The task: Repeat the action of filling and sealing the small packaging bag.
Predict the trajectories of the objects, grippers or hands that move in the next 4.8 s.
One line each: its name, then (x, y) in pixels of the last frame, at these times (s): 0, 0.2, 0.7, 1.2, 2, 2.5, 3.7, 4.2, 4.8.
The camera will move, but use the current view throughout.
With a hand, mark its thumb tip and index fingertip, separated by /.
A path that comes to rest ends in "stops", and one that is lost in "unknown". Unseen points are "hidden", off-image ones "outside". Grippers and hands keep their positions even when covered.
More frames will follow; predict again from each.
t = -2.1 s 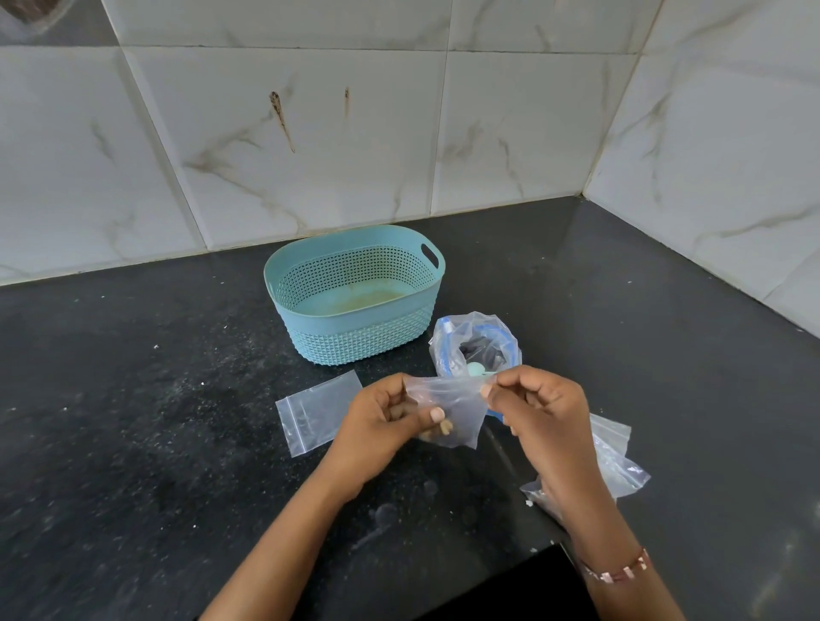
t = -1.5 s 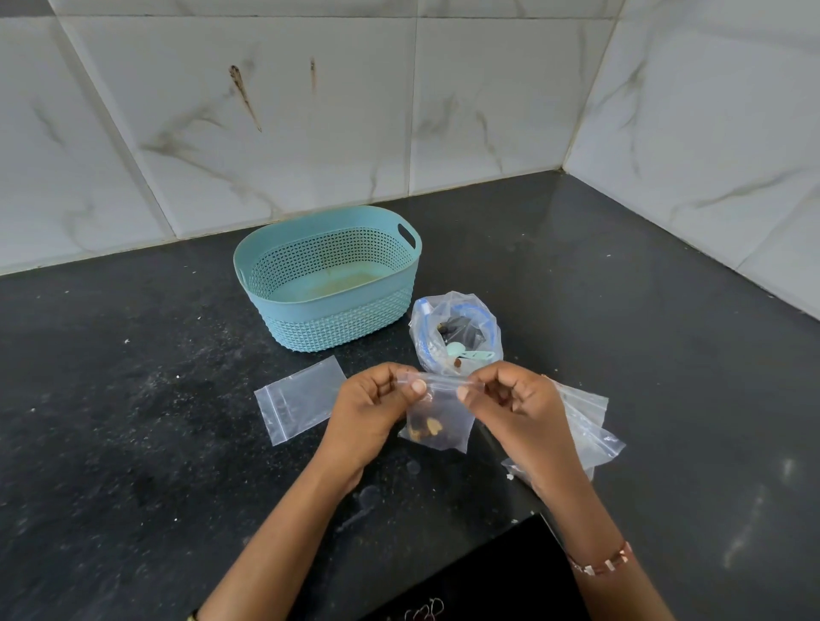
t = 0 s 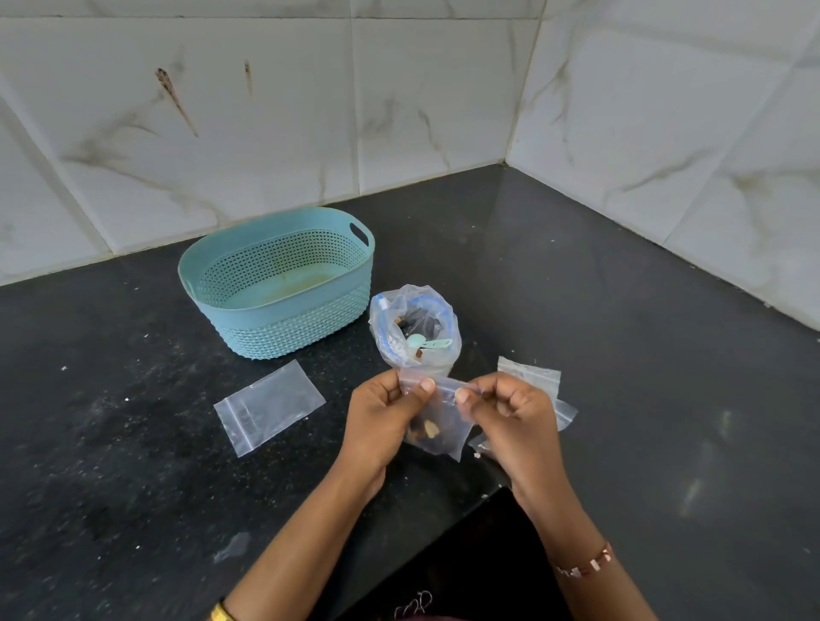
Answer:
small clear zip bag: (438, 416) (458, 426) (483, 419) (486, 411) (469, 406) stops
small clear zip bag: (269, 407) (269, 407) (269, 407) (269, 407) (279, 398) (269, 404) (340, 397) (360, 389) (375, 384)
left hand: (433, 383)/(441, 382) (447, 386)/(457, 395) (463, 372)/(481, 383) (449, 390)/(459, 367) (263, 408)/(275, 378) (233, 420)/(215, 399) (337, 401)/(339, 415) (360, 395)/(367, 400) (363, 376)/(359, 387)
right hand: (459, 393)/(461, 398) (481, 401)/(480, 407) (506, 388)/(506, 394) (516, 381)/(515, 374) (316, 414)/(304, 393) (296, 433)/(300, 432) (333, 416)/(336, 413) (366, 400)/(362, 406) (382, 361)/(383, 375)

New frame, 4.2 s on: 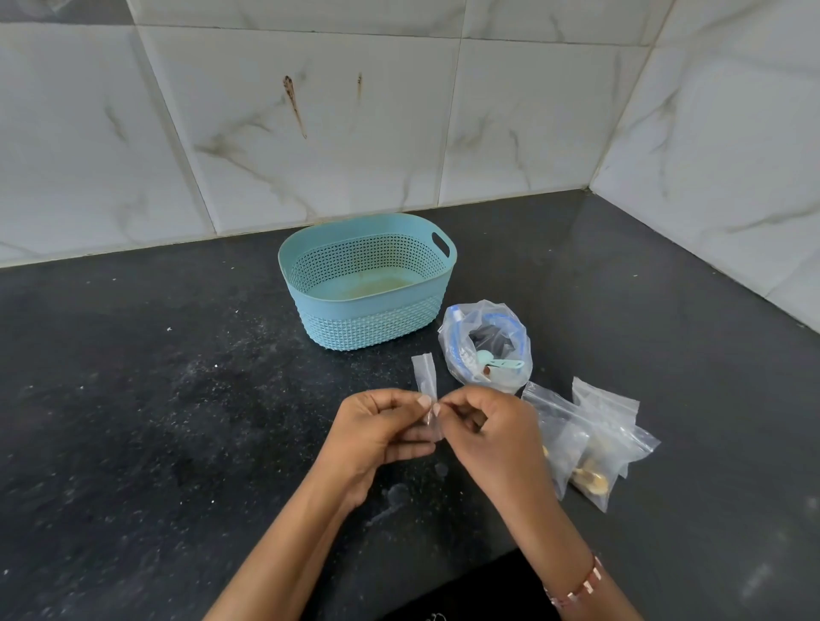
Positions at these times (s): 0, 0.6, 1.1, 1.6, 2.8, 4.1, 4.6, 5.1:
small clear zip bag: (427, 396) (442, 391) (432, 369) (421, 364) (443, 384) (442, 366) (452, 361) (456, 368)
large plastic bag with blue zip: (487, 346) (487, 346) (487, 346) (487, 346) (487, 346) (487, 346) (490, 342) (499, 333)
mint green measuring spoon: (497, 361) (497, 361) (497, 361) (497, 361) (501, 362) hidden (497, 355) (512, 346)
left hand: (433, 401)/(439, 407) (436, 383)/(432, 393) (412, 377)/(417, 375) (405, 375)/(409, 356) (466, 407)/(459, 356) (453, 355)/(461, 346) (464, 350)/(473, 341) (480, 361)/(474, 341)
right hand: (437, 407)/(432, 412) (455, 371)/(454, 385) (443, 366)/(448, 355) (444, 367)/(445, 361) (508, 359)/(510, 348) (493, 349)/(483, 344) (500, 346)/(496, 355) (524, 346)/(517, 351)

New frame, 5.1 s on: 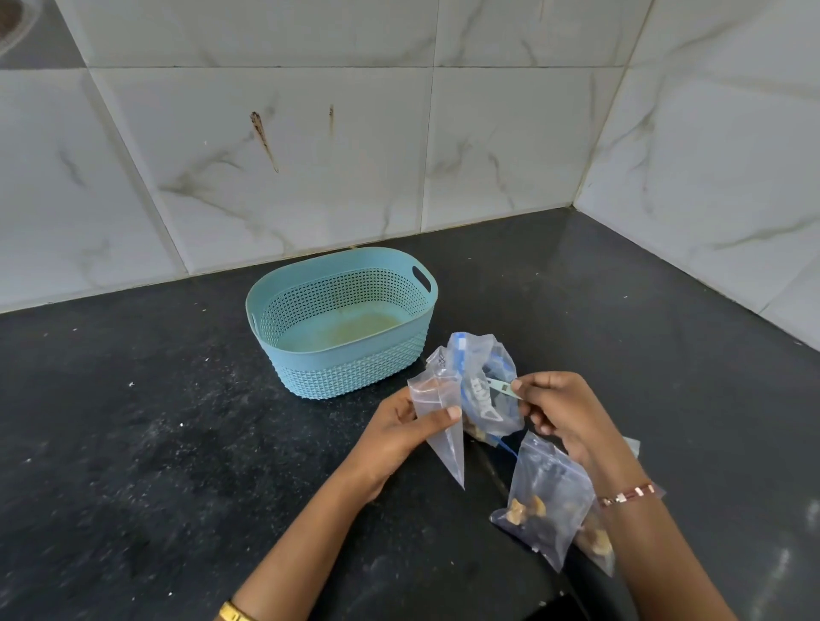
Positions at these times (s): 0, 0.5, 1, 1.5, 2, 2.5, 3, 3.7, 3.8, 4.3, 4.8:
small clear zip bag: (439, 423) (428, 424) (429, 425) (424, 429) (422, 423) (437, 431) (441, 414) (430, 441) (433, 450) (435, 449) (429, 444)
mint green measuring spoon: (501, 387) (506, 385) (490, 386) (433, 408) (500, 384) (482, 404) (495, 403) (512, 401) (516, 400) (476, 410) (454, 406)
left hand: (465, 415)/(459, 388) (451, 430)/(444, 391) (455, 436)/(447, 395) (453, 431)/(443, 397) (449, 426)/(443, 400) (453, 419)/(460, 403) (456, 412)/(462, 386) (458, 451)/(454, 419) (462, 461)/(458, 427) (463, 457)/(458, 425) (458, 450)/(451, 421)
right hand: (514, 387)/(506, 394) (528, 388)/(521, 396) (519, 381)/(510, 393) (474, 422)/(466, 407) (524, 385)/(520, 390) (494, 408)/(492, 415) (504, 405)/(494, 410) (537, 402)/(531, 408) (543, 400)/(536, 406) (500, 405)/(489, 410) (494, 423)/(483, 413)

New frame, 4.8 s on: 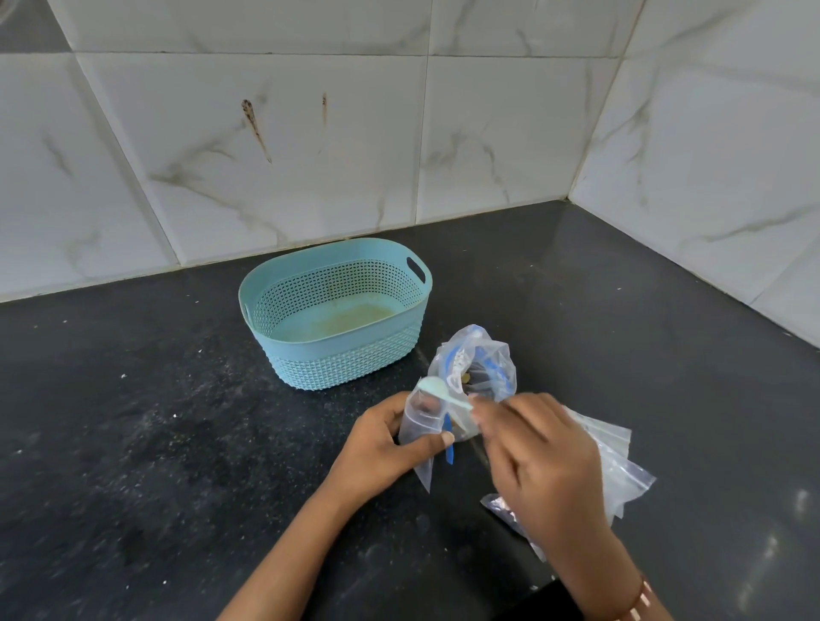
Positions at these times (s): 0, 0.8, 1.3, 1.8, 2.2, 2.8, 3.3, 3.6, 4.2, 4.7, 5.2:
small clear zip bag: (423, 433) (429, 427) (423, 418) (431, 400) (416, 410) (411, 429) (416, 446) (417, 450) (415, 450) (409, 454) (425, 457)
large plastic bag with blue zip: (474, 373) (474, 373) (465, 373) (476, 386) (466, 389) (460, 392) stops
mint green measuring spoon: (447, 394) (473, 370) hidden hidden hidden (505, 385) (486, 395) (442, 408) (513, 384) (472, 398) (471, 400)
left hand: (451, 439)/(444, 411) (448, 418)/(456, 399) (436, 400)/(446, 386) (447, 386)/(460, 373) (434, 398)/(445, 385) (436, 429)/(439, 403) (444, 456)/(439, 422) (446, 458)/(440, 425) (444, 464)/(430, 435) (441, 459)/(423, 425) (464, 475)/(439, 420)
right hand: (486, 411)/(476, 402) (479, 401)/(483, 393) (473, 370)/(466, 364) (492, 381)/(482, 386) (485, 383)/(476, 387) (531, 385)/(521, 390) (515, 394)/(501, 395) (481, 431)/(472, 417) (552, 395)/(541, 390) (486, 399)/(492, 399) (454, 432)/(443, 423)

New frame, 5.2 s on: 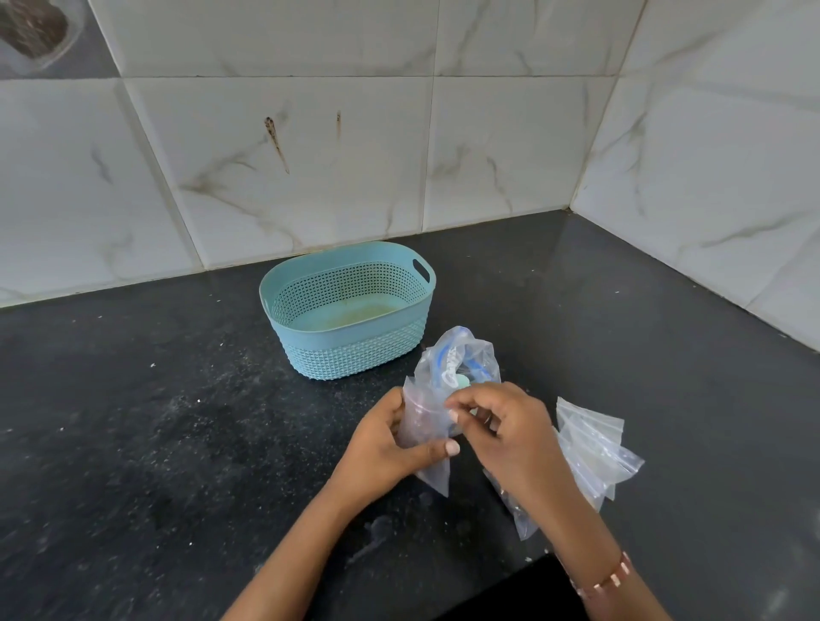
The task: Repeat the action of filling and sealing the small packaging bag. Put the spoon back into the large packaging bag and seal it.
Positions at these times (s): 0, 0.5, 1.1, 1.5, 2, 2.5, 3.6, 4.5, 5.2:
small clear zip bag: (427, 433) (427, 427) (430, 427) (435, 430) (464, 461) (493, 480) (539, 462) (522, 477) (522, 477)
large plastic bag with blue zip: (459, 366) (459, 366) (459, 366) (459, 366) (459, 366) (459, 366) (459, 366) (470, 388) (430, 386)
mint green measuring spoon: (463, 382) (463, 382) (463, 382) (463, 382) (463, 382) (463, 382) (463, 382) (513, 420) (509, 378)
left hand: (461, 448)/(440, 401) (425, 410)/(433, 398) (425, 410)/(407, 420) (422, 402)/(424, 420) (458, 430)/(461, 435) (477, 441)/(490, 451) (487, 454)/(500, 449) (470, 381)/(451, 398) (388, 392)/(398, 380)
right hand: (453, 411)/(443, 402) (464, 395)/(457, 377) (442, 410)/(444, 419) (446, 415)/(449, 422) (466, 438)/(467, 450) (516, 453)/(516, 461) (580, 440)/(566, 427) (485, 397)/(484, 393) (507, 390)/(516, 389)

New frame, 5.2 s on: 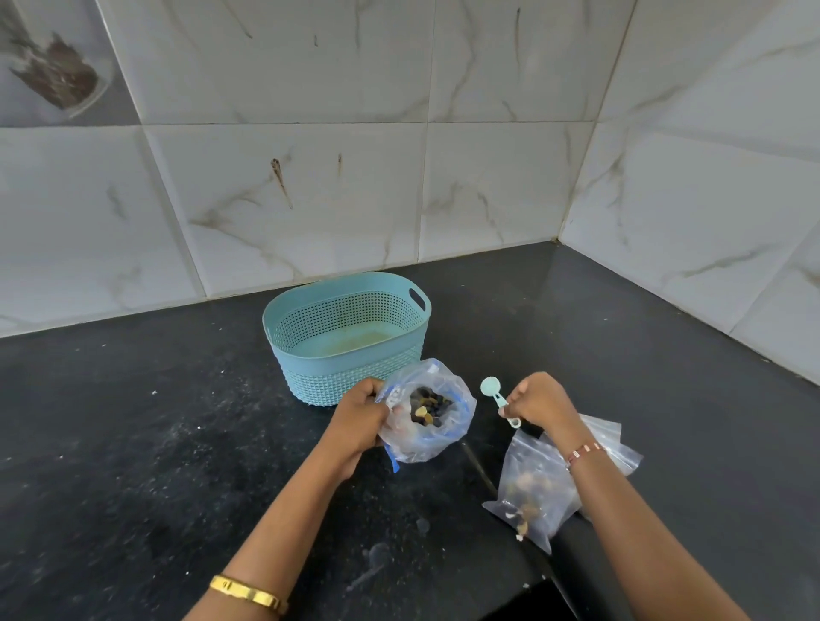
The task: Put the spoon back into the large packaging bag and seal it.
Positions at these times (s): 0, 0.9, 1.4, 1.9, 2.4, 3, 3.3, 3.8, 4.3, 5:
large plastic bag with blue zip: (427, 410) (411, 414) (414, 411) (401, 392) (404, 403) (397, 400) (401, 405) (399, 413) (401, 416) (397, 411)
mint green measuring spoon: (500, 399) (472, 386) (472, 386) (472, 386) (472, 386) (472, 386) (472, 386) (472, 386) (472, 386) hidden
left hand: (386, 417)/(395, 405) (366, 390)/(383, 383) (388, 422)/(395, 408) (363, 408)/(373, 398) (371, 399)/(374, 392) (369, 367)/(382, 374) (387, 428)/(346, 369) (384, 419)/(391, 424) (383, 421)/(381, 438) (374, 419)/(378, 425)
right hand: (502, 414)/(510, 413) (428, 390)/(426, 379) (448, 376)/(449, 382) (432, 367)/(422, 363) (446, 373)/(446, 361) (417, 391)/(412, 395) (407, 365)/(404, 381) (396, 408)/(401, 391) (404, 363)/(391, 361) (394, 404)/(413, 364)

